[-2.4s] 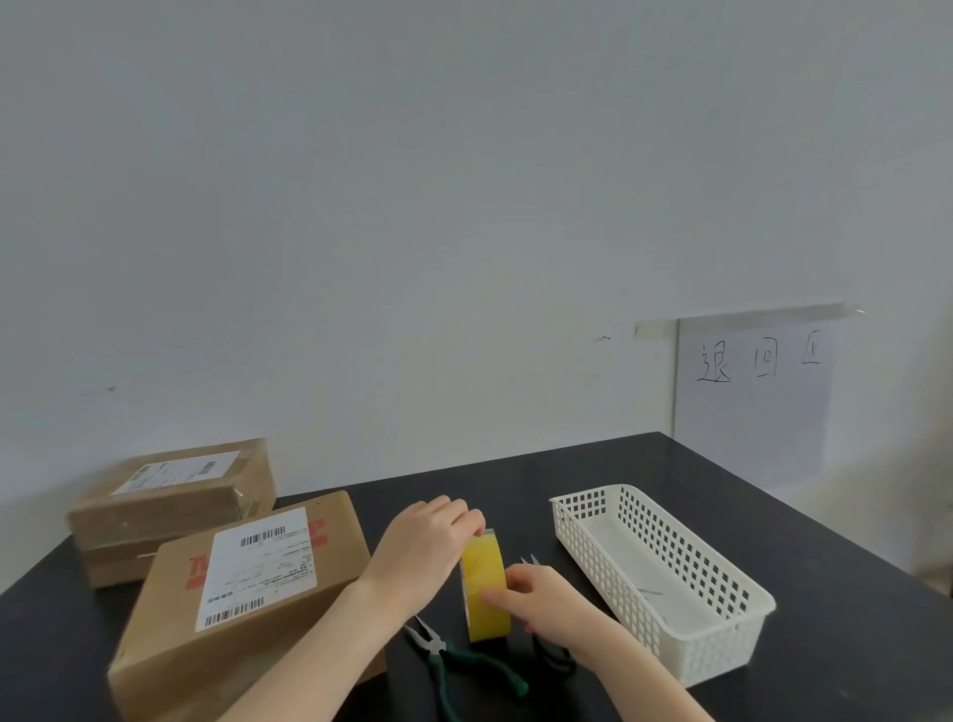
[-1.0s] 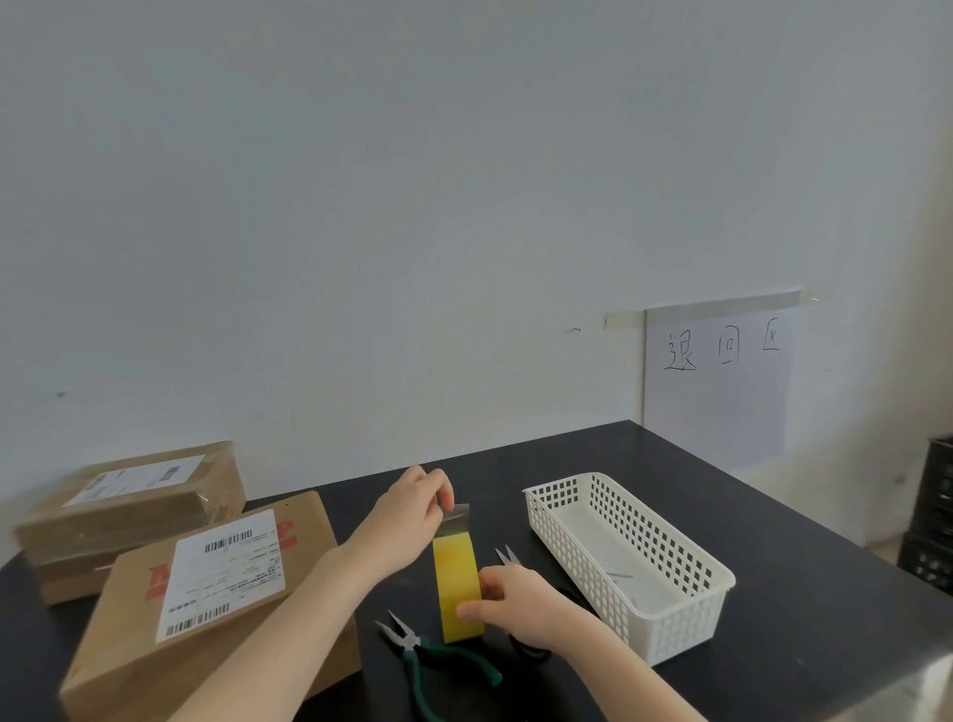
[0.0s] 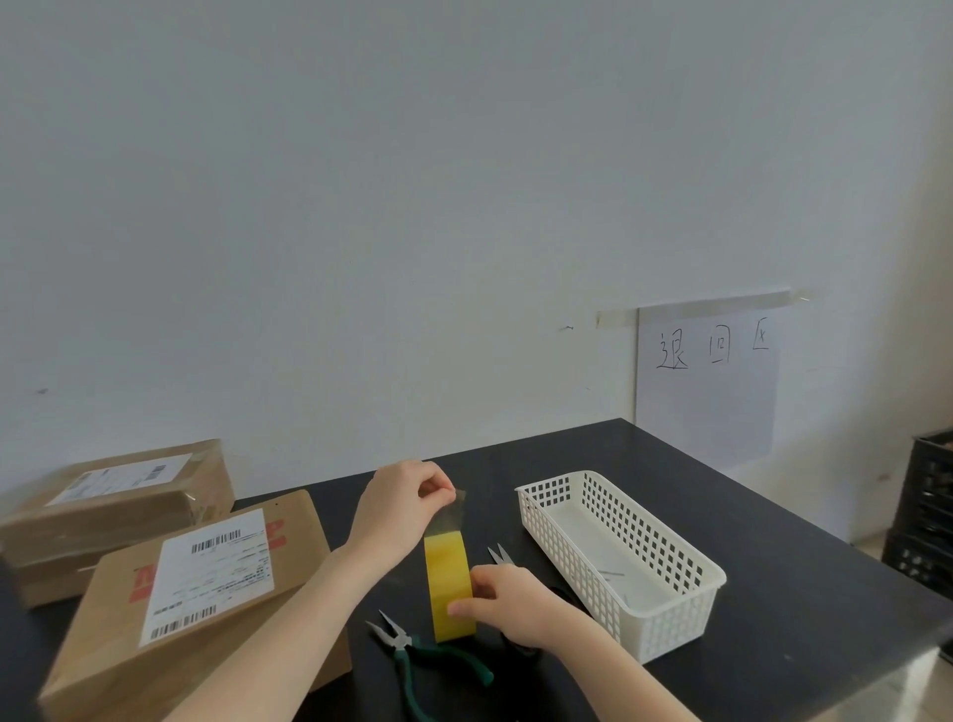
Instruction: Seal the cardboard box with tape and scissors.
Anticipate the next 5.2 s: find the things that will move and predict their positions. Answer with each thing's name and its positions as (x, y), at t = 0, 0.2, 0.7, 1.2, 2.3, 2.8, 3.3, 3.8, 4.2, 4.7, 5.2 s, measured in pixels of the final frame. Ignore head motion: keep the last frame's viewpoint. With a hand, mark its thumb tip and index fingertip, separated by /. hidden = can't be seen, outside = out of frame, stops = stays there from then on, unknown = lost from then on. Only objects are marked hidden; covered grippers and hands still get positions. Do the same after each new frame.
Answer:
black-handled scissors: (517, 613) (517, 613) (517, 613) (517, 613) (503, 559) (504, 486) (542, 488) (521, 506) (500, 505) (501, 500) (495, 510)
left hand: (455, 486)/(456, 490) (447, 471)/(449, 475) (442, 455)/(442, 459) (449, 461)/(449, 463) (448, 458)/(448, 462) (448, 454)/(446, 459) (446, 455)/(447, 457) (448, 458)/(448, 459) (449, 458)/(448, 462) (449, 461)/(450, 466) (443, 463)/(444, 468)
right hand: (443, 600)/(464, 606) (445, 579)/(468, 590) (442, 559)/(462, 581) (500, 550)/(502, 563) (510, 557)/(515, 534) (501, 505)/(519, 462) (542, 521)/(540, 440) (531, 537)/(516, 455) (513, 535)/(501, 460) (520, 515)/(516, 474) (504, 574)/(488, 473)

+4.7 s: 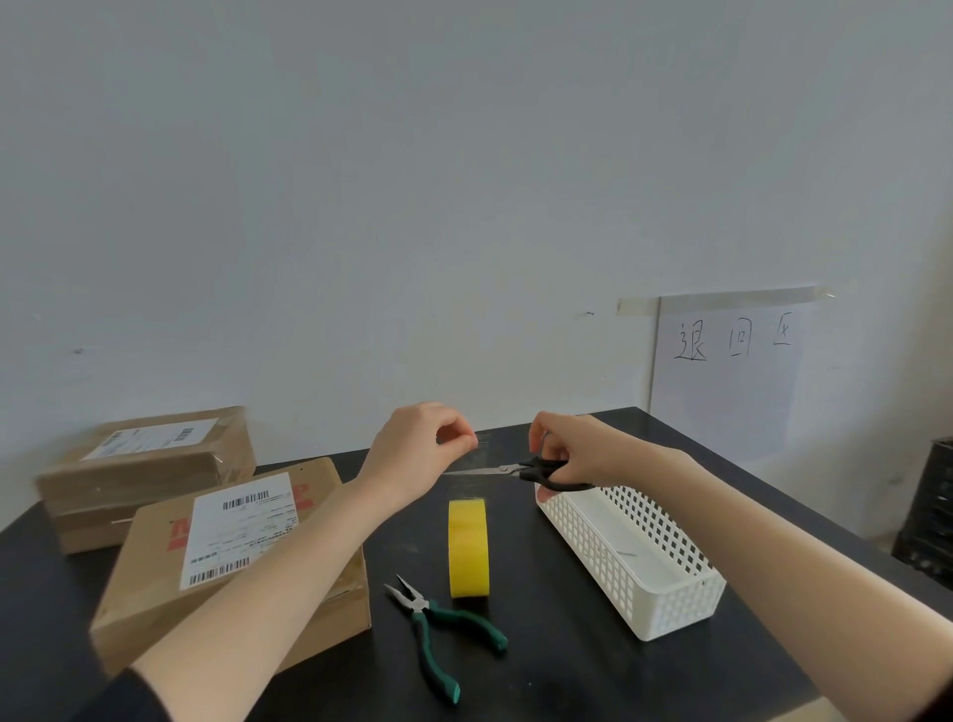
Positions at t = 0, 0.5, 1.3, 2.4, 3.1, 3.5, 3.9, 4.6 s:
black-handled scissors: (527, 472) (523, 480) (523, 471) (527, 555) (535, 590) (524, 606) stops
piece of clear tape: hidden hidden (454, 445) (429, 493) (408, 509) (393, 513) (362, 508) (235, 484)
left hand: (474, 435)/(474, 439) (467, 436)/(468, 441) (455, 412)/(455, 419) (420, 472)/(429, 469) (398, 494)/(407, 482) (383, 495)/(392, 479) (347, 493)/(358, 472) (191, 504)/(196, 483)
right hand: (539, 491)/(536, 452) (524, 545)/(509, 449) (519, 482)/(541, 454) (530, 565)/(547, 548) (530, 597)/(557, 577) (508, 467)/(519, 492) (369, 496)/(379, 474) (290, 478)/(292, 485)

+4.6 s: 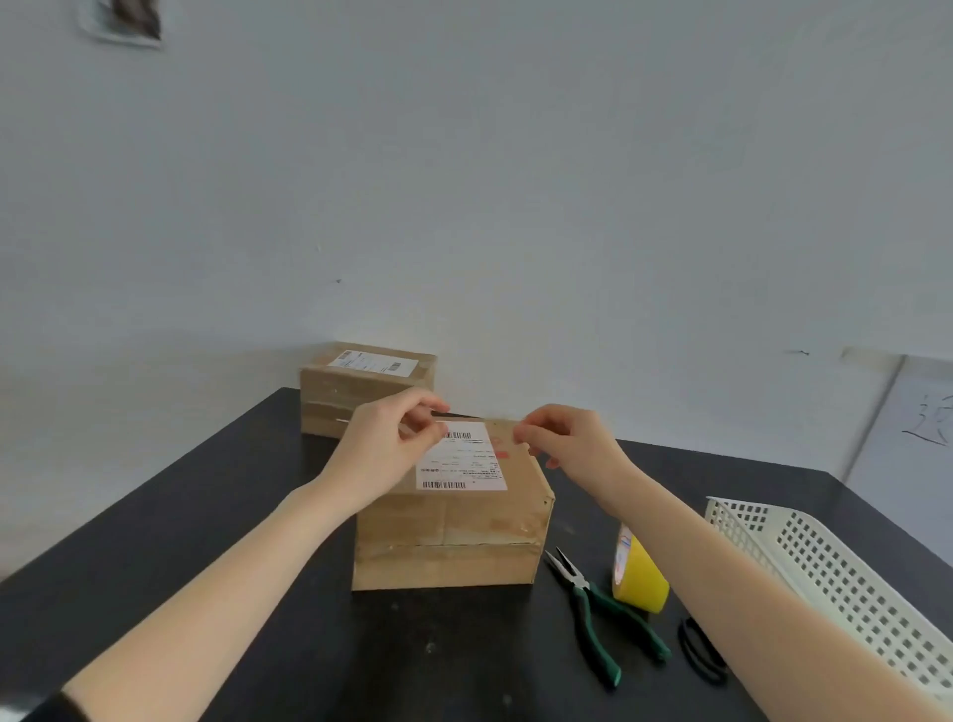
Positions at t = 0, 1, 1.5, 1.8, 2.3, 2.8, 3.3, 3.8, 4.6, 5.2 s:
piece of clear tape: (476, 418) (426, 477) (473, 465) (467, 491) (461, 512) (451, 523) (449, 513) stops
left hand: (447, 423)/(452, 408) (399, 512)/(389, 489) (436, 530)/(435, 476) (430, 535)/(429, 465) (425, 522)/(429, 471) (470, 532)/(445, 500) (468, 514)/(442, 499) (470, 522)/(444, 490) (464, 517)/(442, 480) (459, 520)/(441, 475)
right hand: (517, 428)/(516, 435) (450, 455)/(451, 464) (493, 449)/(491, 453) (487, 482)/(486, 490) (474, 504)/(475, 508) (463, 511)/(468, 515) (461, 507)/(475, 505) (459, 497)/(478, 501) (444, 478)/(474, 494) (450, 493)/(475, 496)

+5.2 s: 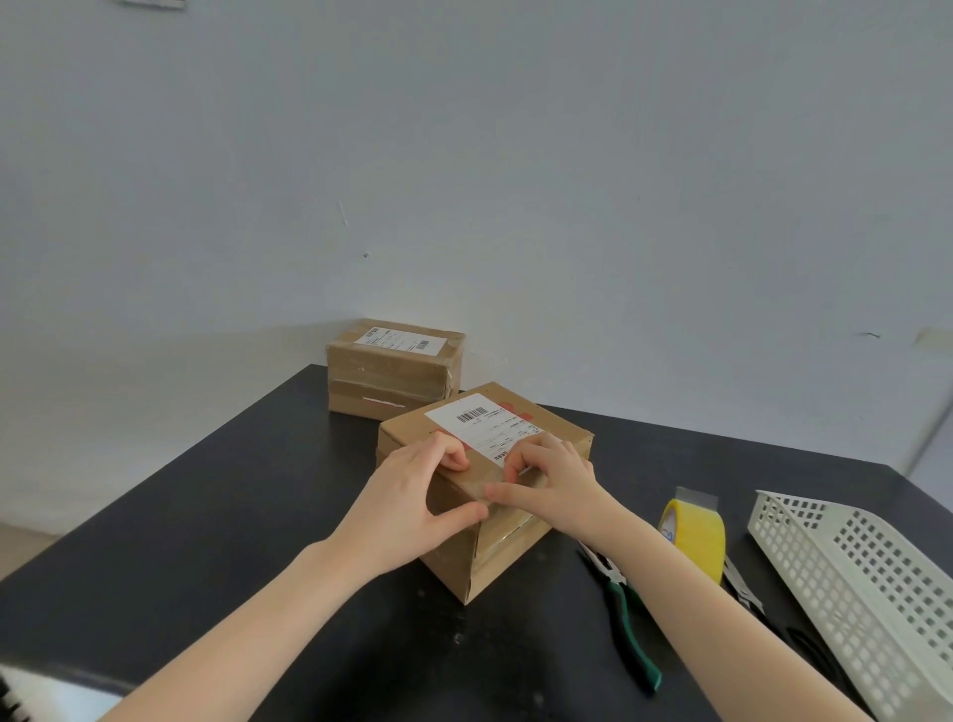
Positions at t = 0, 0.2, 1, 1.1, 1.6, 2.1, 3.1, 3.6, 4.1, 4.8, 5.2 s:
yellow tape roll: (692, 543) (692, 543) (692, 543) (692, 543) (692, 543) (692, 543) (692, 543) (692, 543) (703, 554) (708, 549) (723, 554)
left hand: (490, 510)/(470, 462) (486, 512)/(470, 465) (468, 526)/(470, 452) (465, 525)/(470, 454) (465, 516)/(470, 456) (448, 508)/(467, 461) (654, 462)/(659, 464) (703, 487)/(702, 481) (711, 486)/(711, 489) (732, 444)/(734, 450) (736, 448)/(737, 456)
right hand: (480, 481)/(506, 485) (479, 483)/(508, 487) (463, 485)/(509, 490) (457, 489)/(507, 488) (449, 502)/(487, 467) (450, 500)/(490, 465) (671, 481)/(686, 475) (704, 529)/(736, 518) (696, 543)/(719, 575) (706, 502)/(700, 532) (704, 538)/(723, 568)

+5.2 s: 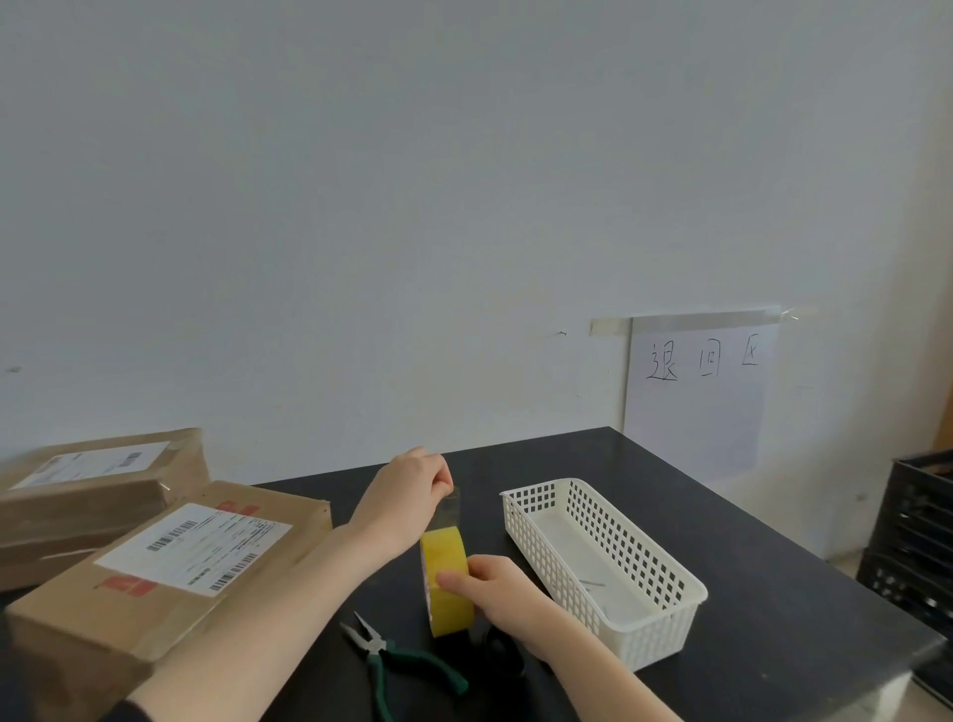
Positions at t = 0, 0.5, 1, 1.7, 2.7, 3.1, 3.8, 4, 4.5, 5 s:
black-handled scissors: (503, 645) (503, 645) (503, 645) (503, 617) (524, 498) (554, 502) (496, 522) stops
left hand: (444, 473)/(449, 479) (435, 452)/(439, 458) (441, 460)/(443, 463) (448, 465)/(453, 468) (447, 462)/(452, 465) (448, 462)/(452, 465) (449, 462)/(454, 465) (449, 462)/(453, 467) (441, 456)/(446, 459) (431, 443)/(435, 449)
right hand: (437, 569)/(456, 591) (429, 535)/(456, 558) (471, 540)/(488, 583) (509, 634)/(525, 595) (516, 535)/(529, 479) (538, 542)/(543, 468) (497, 554)/(495, 482) (501, 550)/(505, 492) (483, 572)/(490, 480) (480, 559)/(503, 488)

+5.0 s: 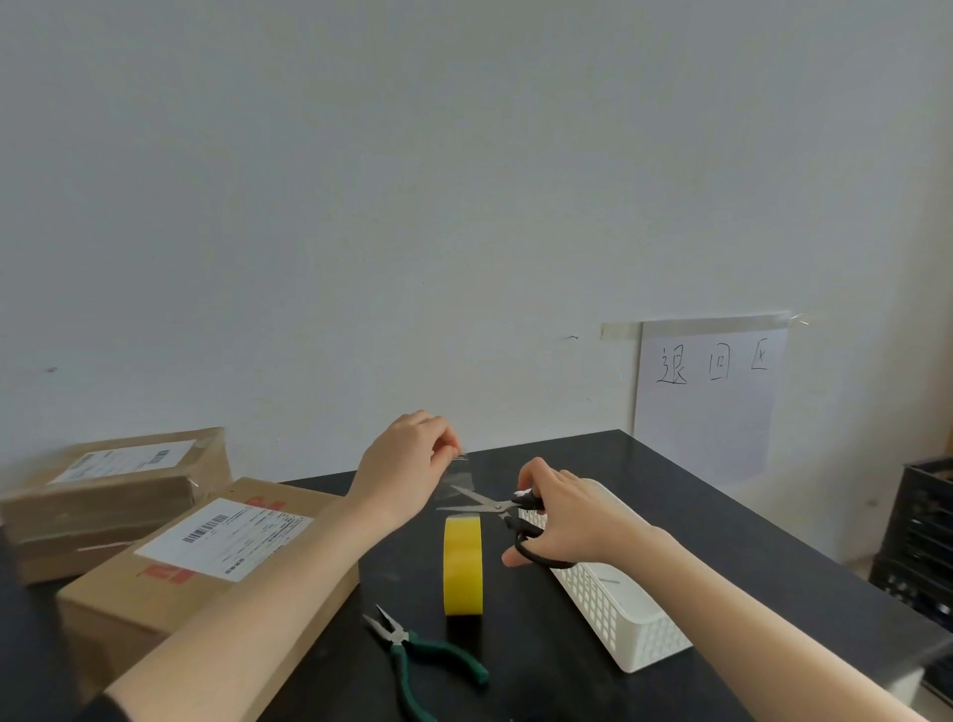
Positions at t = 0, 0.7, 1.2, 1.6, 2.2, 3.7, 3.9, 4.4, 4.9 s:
black-handled scissors: (512, 514) (523, 547) (513, 617) (519, 625) (490, 613) stops
cardboard box with red print and label: (207, 591) (207, 591) (207, 591) (207, 591) (207, 591) (227, 608) (221, 608) (268, 597) (269, 601)
piece of clear tape: (459, 475) (444, 511) (445, 551) (440, 571) (431, 556) (268, 567) (282, 560) (303, 526) (321, 540)
left hand: (453, 441)/(456, 447) (439, 483)/(442, 490) (440, 519)/(445, 518) (438, 553)/(441, 547) (426, 551)/(423, 534) (85, 618)/(136, 558) (124, 624)/(148, 557) (234, 634)/(218, 594) (153, 572)/(191, 526)
right hand: (501, 552)/(521, 485) (514, 550)/(544, 542) (510, 611)/(542, 580) (517, 624)/(544, 595) (445, 518)/(452, 538) (284, 537)/(277, 554) (294, 530)/(287, 548) (312, 499)/(301, 512) (338, 511)/(326, 523)

